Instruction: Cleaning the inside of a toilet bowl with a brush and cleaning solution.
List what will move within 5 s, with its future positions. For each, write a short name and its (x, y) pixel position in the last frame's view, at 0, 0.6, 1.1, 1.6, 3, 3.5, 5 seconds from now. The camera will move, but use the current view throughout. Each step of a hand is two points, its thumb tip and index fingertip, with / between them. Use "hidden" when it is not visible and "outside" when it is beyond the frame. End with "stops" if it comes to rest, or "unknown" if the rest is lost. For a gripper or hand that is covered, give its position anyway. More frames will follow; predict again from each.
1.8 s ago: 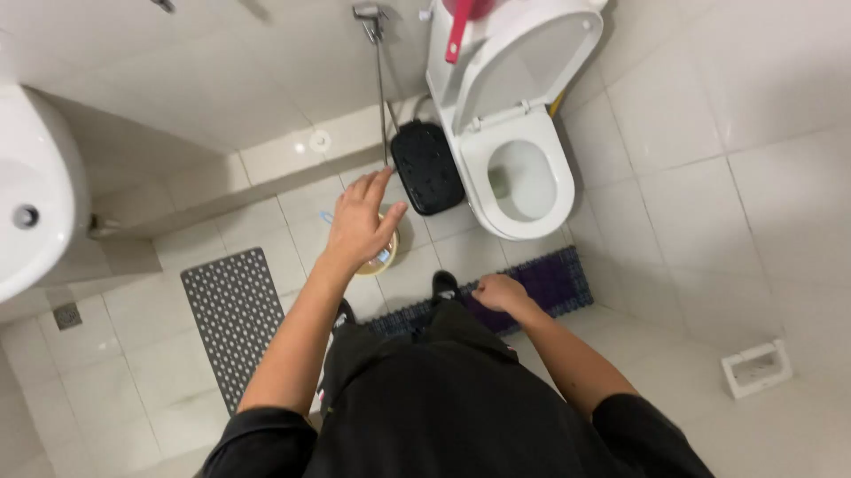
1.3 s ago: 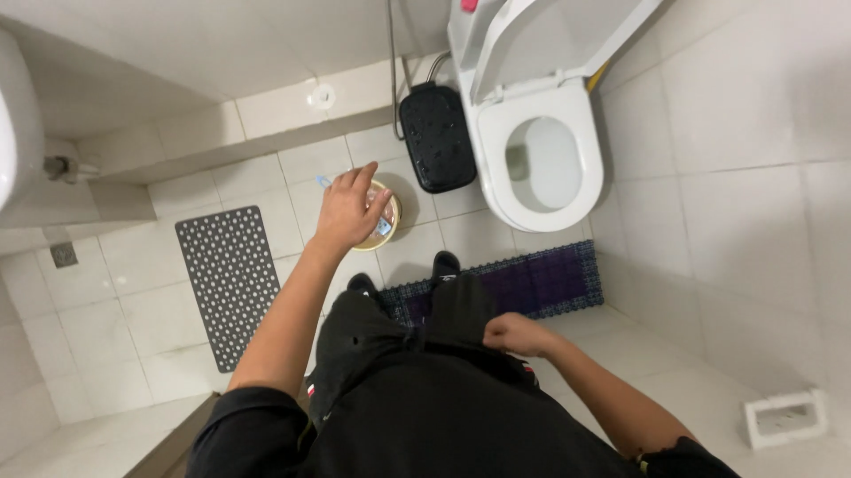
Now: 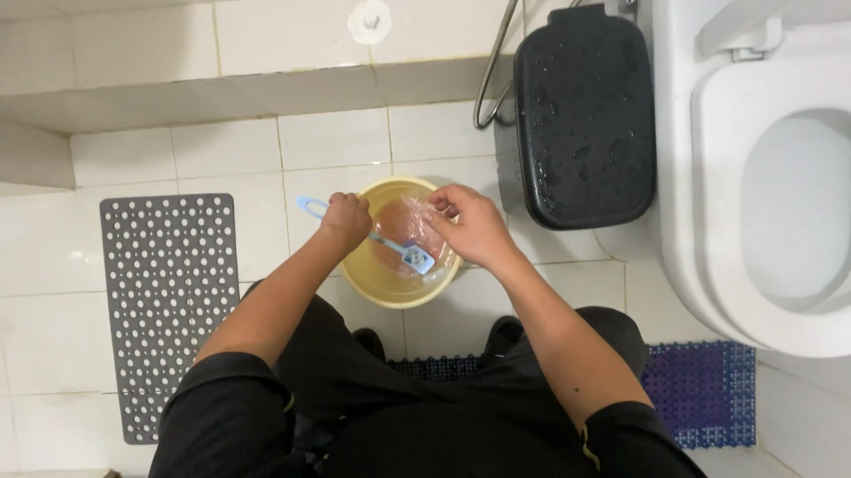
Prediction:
yellow plastic bucket: (400, 243) (400, 243) (400, 243) (389, 228) (372, 207) (360, 205) (417, 182)
pale blue flat-headed scrub brush: (387, 242) (380, 227) (384, 226) (397, 228) (401, 213) (389, 213) (430, 214)
left hand: (355, 228)/(355, 222) (359, 263)/(363, 261) (377, 225)/(394, 237) (347, 222)/(339, 230) (356, 191)/(352, 197) (340, 187)/(333, 193) (322, 224)/(314, 208)
right hand: (425, 216)/(433, 200) (407, 231)/(416, 222) (387, 231)/(382, 243) (447, 244)/(443, 243) (458, 249)/(458, 237) (460, 253)/(459, 243) (441, 278)/(433, 265)

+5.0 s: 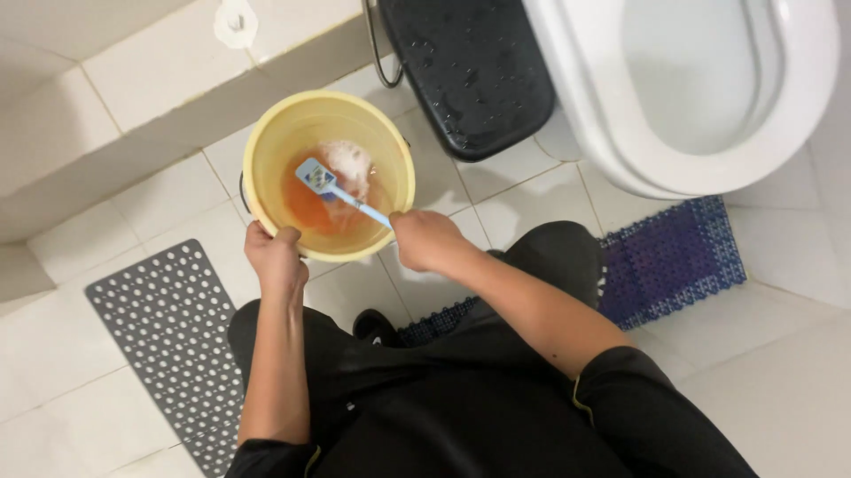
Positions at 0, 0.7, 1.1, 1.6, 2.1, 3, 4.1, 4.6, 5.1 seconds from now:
yellow plastic bucket: (328, 175) (395, 139) (621, 62) outside outside outside outside outside outside
pale blue flat-headed scrub brush: (348, 199) (438, 199) (610, 170) (750, 167) (748, 135) (739, 141) (743, 130) (751, 130) (768, 121)
left hand: (294, 231)/(280, 219) (292, 186)/(287, 198) (536, 75)/(533, 106) outside outside outside outside outside outside
right hand: (412, 240)/(402, 231) (583, 311)/(535, 240) (758, 306)/(694, 250) (844, 247)/(786, 197) (835, 193)/(776, 147) (819, 179)/(753, 137) (828, 170)/(754, 130) (836, 168)/(762, 122) outside/(789, 115)

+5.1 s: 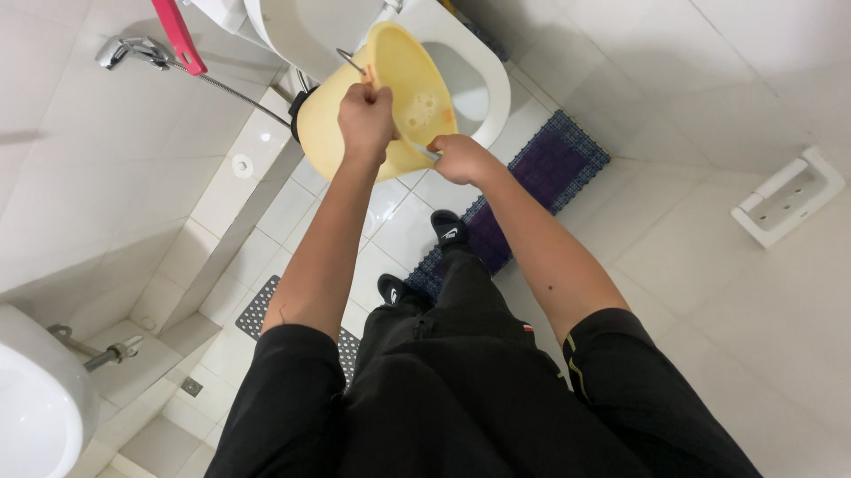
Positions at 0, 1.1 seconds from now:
yellow plastic bucket: (379, 106) (270, 187)
pale blue flat-headed scrub brush: (424, 151) (295, 221)
left hand: (389, 90)/(382, 105) (259, 235)/(244, 233)
right hand: (443, 164)/(432, 146) (339, 225)/(333, 211)

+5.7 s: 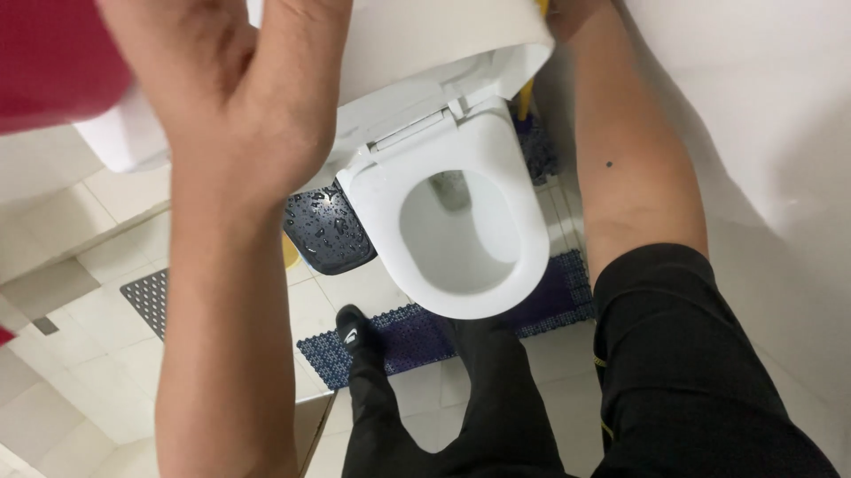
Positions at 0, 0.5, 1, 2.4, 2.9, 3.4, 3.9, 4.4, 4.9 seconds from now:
blue toilet brush with round white head: hidden hidden hidden (538, 296) (529, 344) (473, 362) (461, 289) (471, 261) (461, 284)
left hand: (342, 5)/(345, 8) outside outside/(337, 2) unknown

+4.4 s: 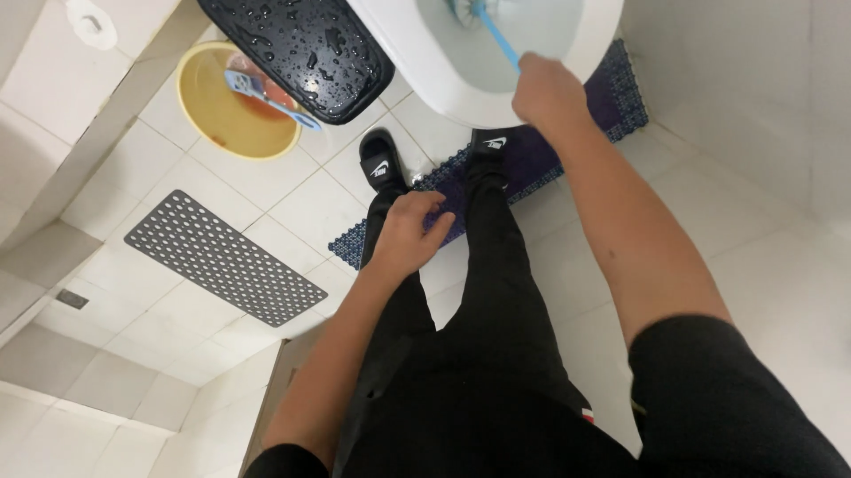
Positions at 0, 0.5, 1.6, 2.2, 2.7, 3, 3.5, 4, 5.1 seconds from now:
blue toilet brush with round white head: (500, 40) (500, 77) (518, 79) (512, 91) (524, 116) (478, 82) (471, 89) (476, 91) (482, 132)
left hand: (448, 216)/(441, 198) (453, 195)/(447, 176) (449, 195)/(444, 177) (462, 204)/(454, 186) (482, 203)/(471, 188) (462, 207)/(453, 190) (457, 206)/(451, 187) (450, 191)/(449, 173) (481, 175)/(478, 167)
right hand: (530, 87)/(529, 74) (525, 122)/(526, 98) (533, 133)/(534, 110) (526, 145)/(532, 121) (540, 170)/(542, 147) (496, 141)/(500, 114) (488, 148)/(489, 123) (499, 141)/(492, 113) (494, 126)/(489, 130)

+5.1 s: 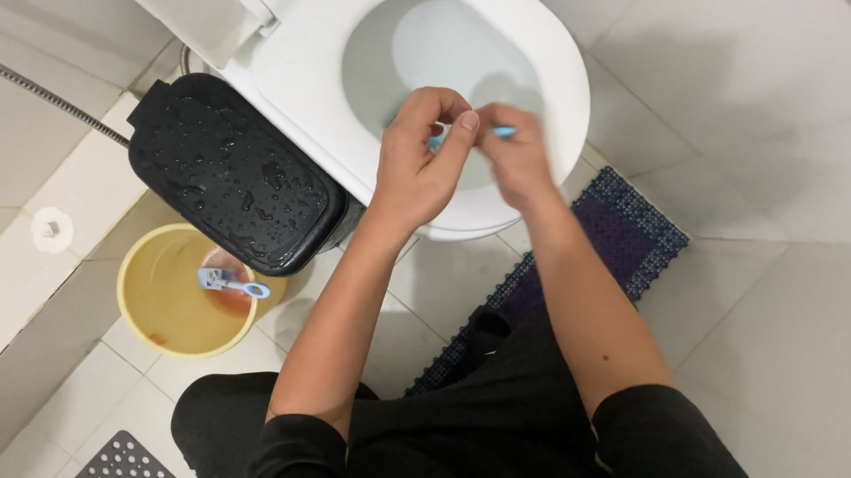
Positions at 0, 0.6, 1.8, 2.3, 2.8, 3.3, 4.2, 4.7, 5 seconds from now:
blue toilet brush with round white head: (465, 134) (499, 133) (514, 147) (547, 126) (506, 150) (567, 137) (478, 110) (459, 69) (439, 78)
left hand: (471, 124)/(466, 120) (500, 144)/(495, 118) (488, 133)/(491, 110) (483, 136)/(486, 116) (485, 139)/(488, 123) (472, 136)/(477, 124) (470, 152)/(476, 124) (512, 94)/(516, 71) (481, 109)/(486, 83)
right hand: (477, 120)/(473, 130) (472, 133)/(475, 144) (528, 132)/(524, 151) (575, 118)/(572, 152) (547, 117)/(552, 150) (618, 116)/(614, 155) (503, 117)/(521, 147) (519, 93)/(516, 104) (463, 119)/(473, 125)

